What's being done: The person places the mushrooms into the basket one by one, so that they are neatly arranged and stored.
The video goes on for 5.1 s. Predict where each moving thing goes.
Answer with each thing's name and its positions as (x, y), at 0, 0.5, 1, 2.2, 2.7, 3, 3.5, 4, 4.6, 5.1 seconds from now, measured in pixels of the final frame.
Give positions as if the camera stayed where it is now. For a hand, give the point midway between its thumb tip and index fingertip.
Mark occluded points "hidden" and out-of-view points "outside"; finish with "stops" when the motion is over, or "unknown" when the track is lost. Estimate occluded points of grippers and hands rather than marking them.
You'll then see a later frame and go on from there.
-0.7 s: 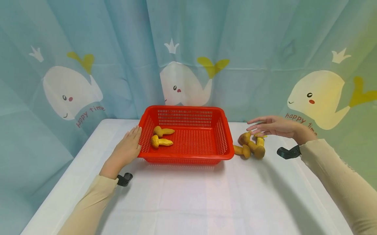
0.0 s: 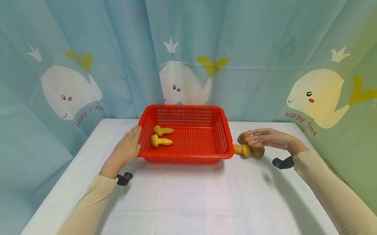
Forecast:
yellow mushroom: (242, 150) (242, 150) (242, 150) (242, 154) (240, 157) stops
right hand: (253, 138) (250, 138) (248, 141) (244, 149) (247, 158) (247, 161) (246, 156) (237, 147) (234, 149) (234, 151)

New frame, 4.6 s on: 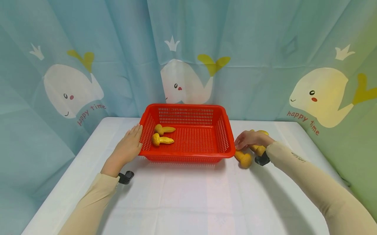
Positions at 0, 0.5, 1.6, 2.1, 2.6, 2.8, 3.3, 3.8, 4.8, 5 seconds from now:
yellow mushroom: (243, 159) (244, 159) (245, 157) (244, 155) (250, 160) (250, 161) (251, 163) (251, 166) (255, 154) (257, 150)
right hand: (236, 149) (235, 150) (244, 147) (247, 148) (256, 157) (258, 160) (258, 164) (255, 167) (262, 157) (264, 152)

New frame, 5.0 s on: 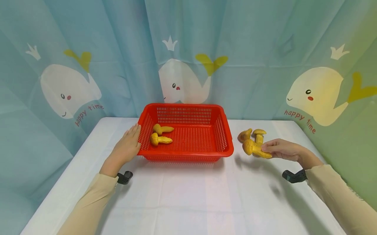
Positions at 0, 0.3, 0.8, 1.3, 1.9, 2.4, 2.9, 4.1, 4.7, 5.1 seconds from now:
yellow mushroom: (255, 149) (258, 145) (257, 137) (251, 127) (234, 118) (224, 113) (212, 109) (186, 119) (176, 129) (171, 138)
right hand: (262, 151) (264, 146) (263, 139) (257, 128) (241, 119) (230, 114) (217, 112) (191, 119) (181, 129) (175, 136)

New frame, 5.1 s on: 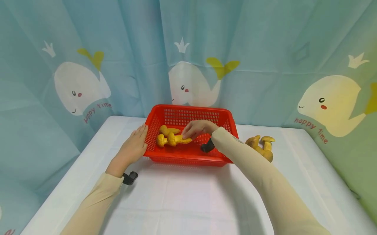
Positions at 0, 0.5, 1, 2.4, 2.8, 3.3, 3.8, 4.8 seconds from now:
yellow mushroom: (177, 140) (172, 146) (172, 149) stops
right hand: (182, 138) (177, 145) (175, 148) (177, 145) (180, 143) (182, 139) (187, 132) (215, 120)

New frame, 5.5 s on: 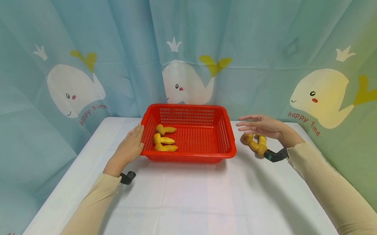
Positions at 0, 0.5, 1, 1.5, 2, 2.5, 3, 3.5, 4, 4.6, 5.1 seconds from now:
yellow mushroom: (259, 149) (259, 149) (259, 149) (259, 149) (257, 150) (255, 152) (254, 152) (252, 151) (248, 150) (253, 150) (253, 148)
right hand: (242, 123) (264, 130) (272, 137) (269, 139) (266, 143) (263, 147) (260, 146) (251, 146) (246, 146) (252, 144) (258, 143)

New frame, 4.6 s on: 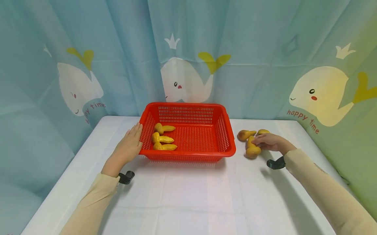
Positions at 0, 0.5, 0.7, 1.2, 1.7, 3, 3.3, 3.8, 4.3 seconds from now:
yellow mushroom: (252, 148) (252, 146) (253, 145) (255, 140) (258, 133) (252, 109) (245, 104) (231, 101) (217, 102)
right hand: (252, 142) (257, 141) (259, 140) (262, 136) (266, 128) (260, 104) (252, 99) (238, 96) (224, 98)

